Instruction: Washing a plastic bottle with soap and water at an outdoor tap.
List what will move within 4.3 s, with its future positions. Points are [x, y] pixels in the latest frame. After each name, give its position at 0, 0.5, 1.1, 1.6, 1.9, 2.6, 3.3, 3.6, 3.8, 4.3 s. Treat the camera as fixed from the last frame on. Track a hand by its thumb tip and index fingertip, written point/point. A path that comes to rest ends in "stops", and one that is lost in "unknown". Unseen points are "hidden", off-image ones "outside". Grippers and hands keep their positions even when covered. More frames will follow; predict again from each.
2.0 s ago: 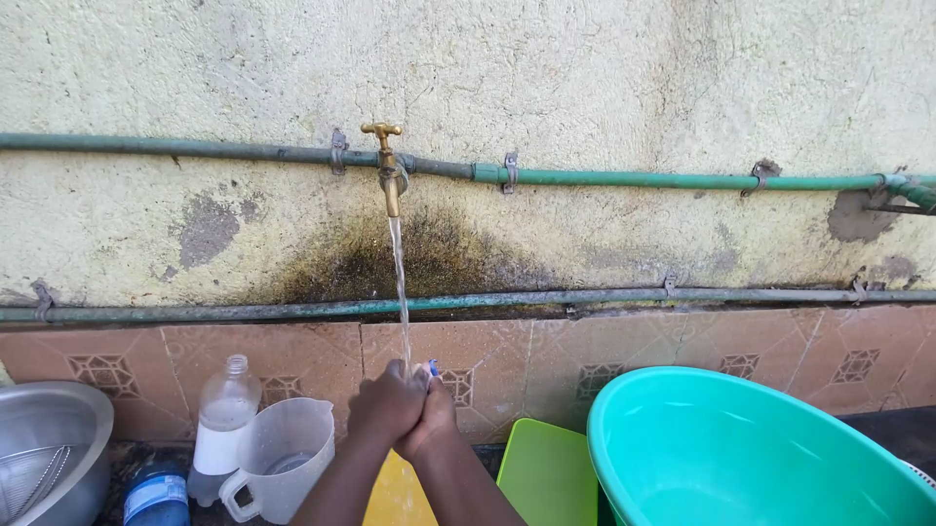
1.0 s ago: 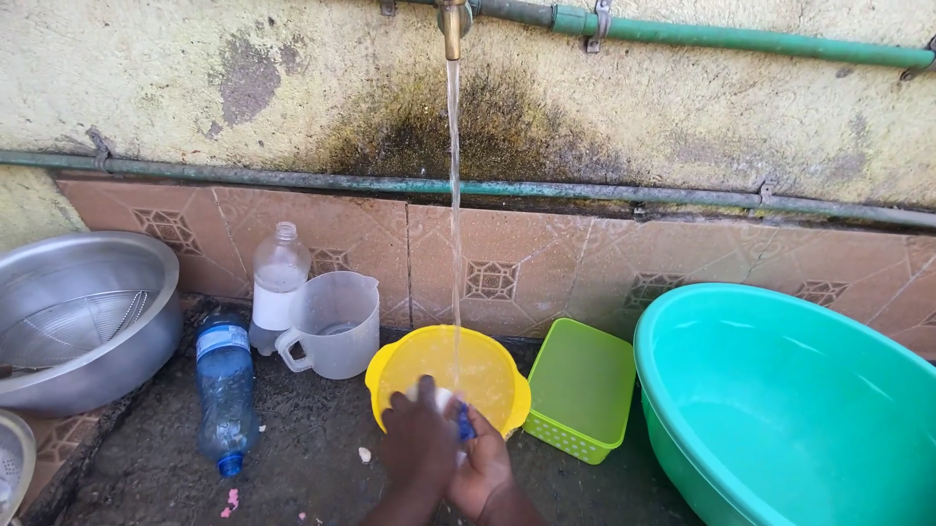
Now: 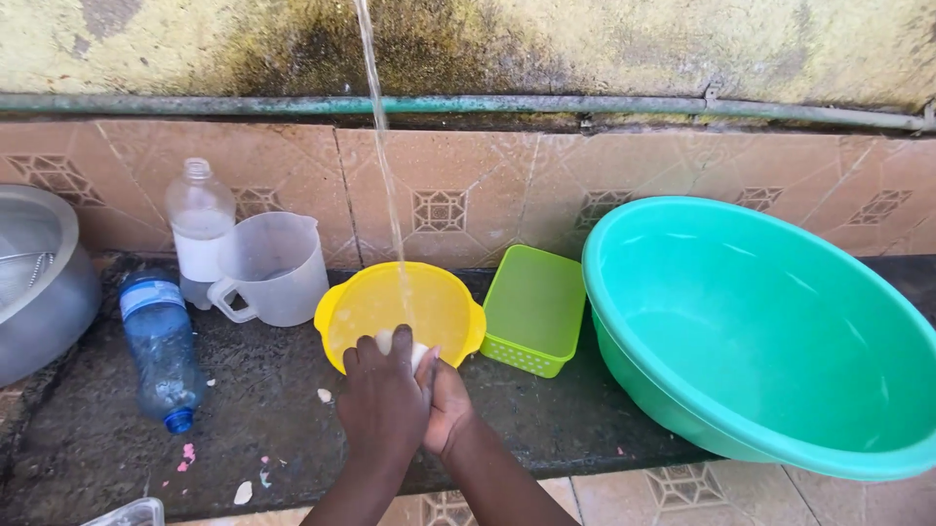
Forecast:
blue scouring pad: hidden hidden [371, 380] [362, 390] [390, 399] [333, 394] [346, 414] [331, 421] [321, 425] [175, 514]
white bar of soap: [402, 348] [386, 362] [318, 347] [311, 345] [350, 364] [272, 371] [285, 374] [319, 385] [257, 382] [62, 479]
left hand: [439, 358]/[406, 329] [418, 369]/[386, 340] [338, 342]/[307, 332] [340, 343]/[309, 330] [386, 370]/[355, 347] [306, 384]/[299, 343] [300, 343]/[291, 339] [352, 393]/[318, 364] [297, 383]/[265, 370] [109, 457]/[45, 460]
right hand: [424, 343]/[391, 341] [408, 354]/[368, 344] [398, 357]/[364, 352] [389, 363]/[351, 359] [398, 362]/[357, 362] [339, 374]/[352, 363] [383, 363]/[330, 364] [363, 361]/[317, 361] [366, 373]/[302, 383] [194, 453]/[127, 495]

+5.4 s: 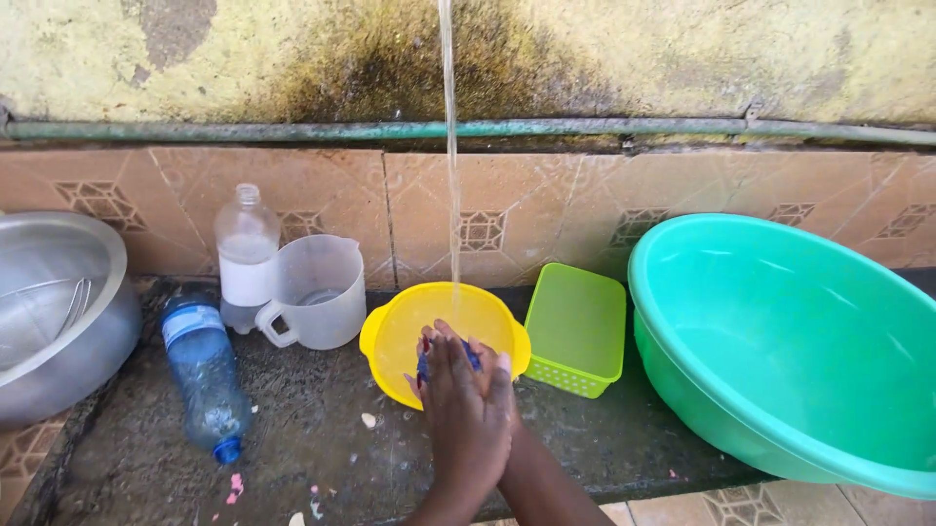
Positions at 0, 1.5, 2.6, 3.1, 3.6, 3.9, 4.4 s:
blue plastic bottle with label: [205, 374] [205, 374] [205, 374] [205, 374] [205, 374] [205, 374] [181, 402]
blue scouring pad: [446, 359] [460, 143] [425, 202] [296, 356] [125, 409] [122, 425] [117, 452]
left hand: [486, 361]/[431, 336] outside outside [312, 331]/[315, 333] [147, 391]/[143, 385] [175, 373]/[131, 392] [159, 368]/[131, 406]
right hand: [420, 377]/[427, 341] [490, 52]/[409, 100] [433, 124]/[388, 155] [346, 305]/[286, 335] [214, 385]/[211, 368] [223, 397]/[234, 359] [164, 456]/[160, 365]

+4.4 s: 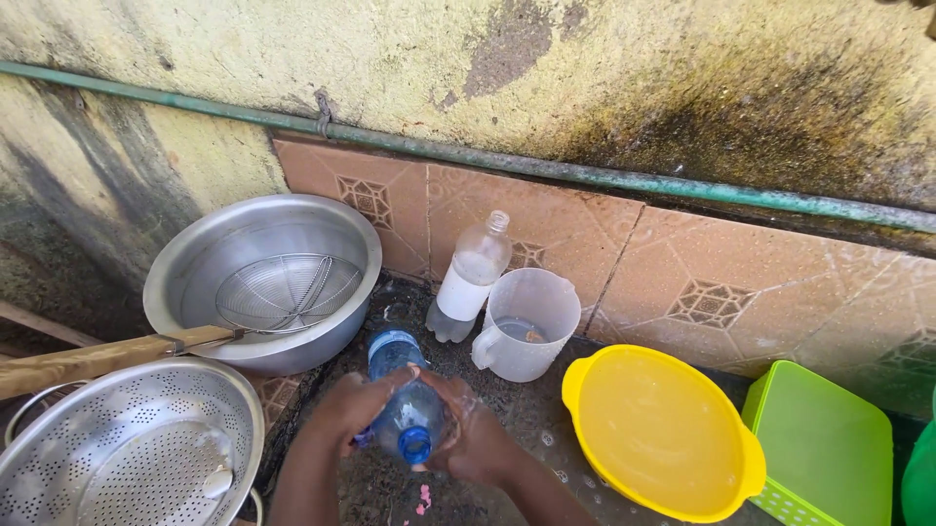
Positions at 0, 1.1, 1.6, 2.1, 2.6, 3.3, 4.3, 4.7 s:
blue plastic bottle with label: [404, 397] [700, 313] [693, 279] [696, 276] [695, 278] [696, 293] [687, 333] [737, 317]
blue scouring pad: [363, 435] hidden hidden hidden hidden hidden [630, 360] [628, 365]
left hand: [411, 370]/[369, 389] outside outside outside outside outside [637, 340]/[632, 328] [629, 342]/[626, 334]
right hand: [415, 465]/[420, 372] [861, 325]/[864, 283] [865, 288]/[880, 238] [854, 282]/[879, 235] [842, 278]/[876, 226] [836, 293]/[863, 240] [800, 378]/[745, 380] [856, 366]/[756, 385]

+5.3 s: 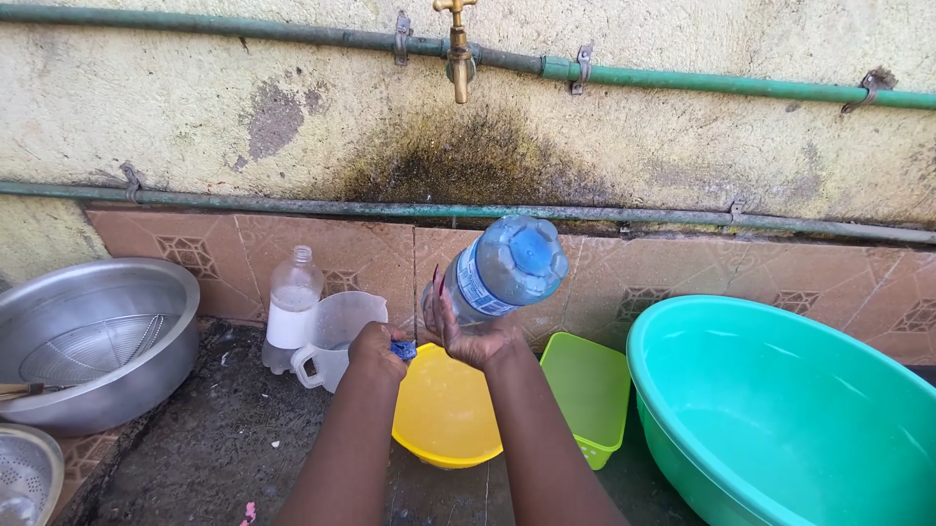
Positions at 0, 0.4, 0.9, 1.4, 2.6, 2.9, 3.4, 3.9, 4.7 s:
blue plastic bottle with label: [497, 275] [421, 350] [407, 424] [391, 444] [373, 454] [379, 460] [381, 462] [383, 468] [409, 440]
blue scouring pad: [404, 349] [394, 336] [377, 311] [384, 340] [341, 374] [349, 378] [347, 376] [365, 381] [393, 341]
left hand: [395, 333]/[393, 330] [381, 332]/[385, 330] [382, 304]/[381, 294] [402, 344]/[384, 340] [341, 370]/[341, 359] [339, 376]/[336, 371] [345, 386]/[347, 372] [361, 386]/[348, 372] [410, 351]/[401, 335]
right hand: [480, 284]/[435, 291] [450, 306]/[428, 309] [382, 389]/[408, 349] [362, 419]/[405, 352] [323, 439]/[361, 369] [327, 439]/[367, 369] [331, 443]/[368, 373] [337, 448]/[381, 374] [369, 403]/[413, 346]

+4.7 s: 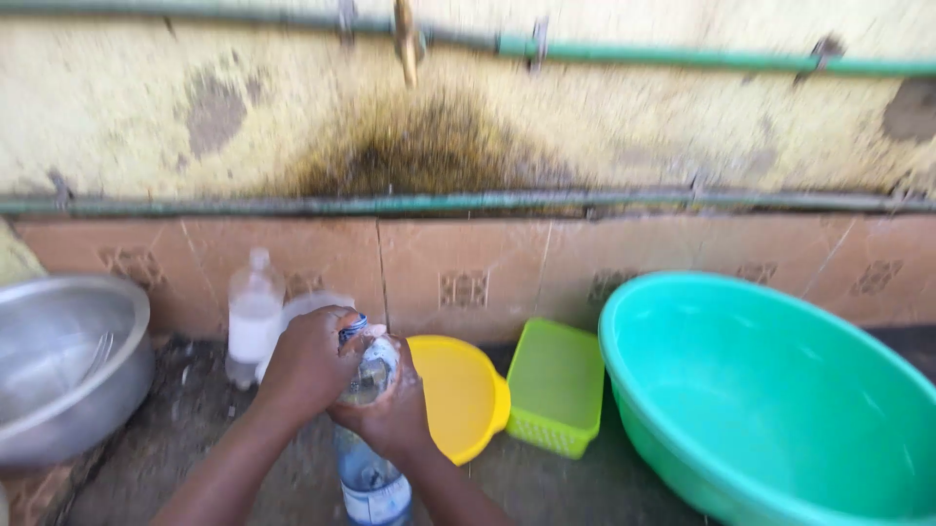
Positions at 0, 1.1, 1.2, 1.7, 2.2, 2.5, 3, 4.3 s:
blue plastic bottle with label: [371, 435] [419, 274] [421, 279] [422, 280] [427, 275] [427, 274] [425, 272] [420, 285]
brass tap with T-handle: [407, 37] [406, 70] [410, 69] [399, 51] [408, 61] [404, 77] [400, 70] [412, 84]
left hand: [370, 342]/[359, 326] [398, 7]/[380, 22] outside/[386, 18] outside/[372, 8] outside outside outside outside
right hand: [326, 400]/[372, 337] [377, 228]/[449, 193] [379, 233]/[440, 191] [385, 246]/[443, 197] [391, 239]/[464, 194] [390, 241]/[454, 192] [391, 245]/[436, 194] [388, 258]/[428, 210]

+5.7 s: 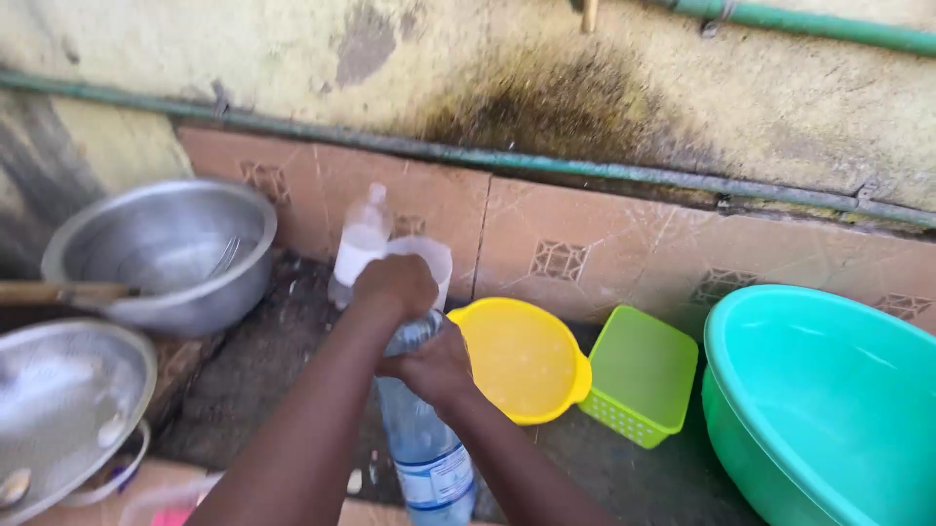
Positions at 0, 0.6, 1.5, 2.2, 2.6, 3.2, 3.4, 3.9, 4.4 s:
blue plastic bottle with label: [424, 424] [401, 425] [435, 315] [494, 416] [410, 403] [456, 448] [464, 521] [457, 303] [476, 434]
left hand: [396, 166]/[388, 170] [421, 270]/[415, 265] [430, 223]/[412, 235] [420, 356]/[409, 366] [341, 362]/[370, 362] [438, 308]/[433, 331] [497, 365]/[480, 380] [488, 207]/[466, 216] [495, 247]/[484, 244]
right hand: [366, 346]/[391, 298] [365, 355]/[391, 291] [491, 342]/[486, 336] [576, 397]/[569, 396] [505, 379]/[518, 367] [474, 495]/[466, 463] [449, 481]/[448, 446] [434, 321]/[463, 273] [437, 346]/[486, 276]

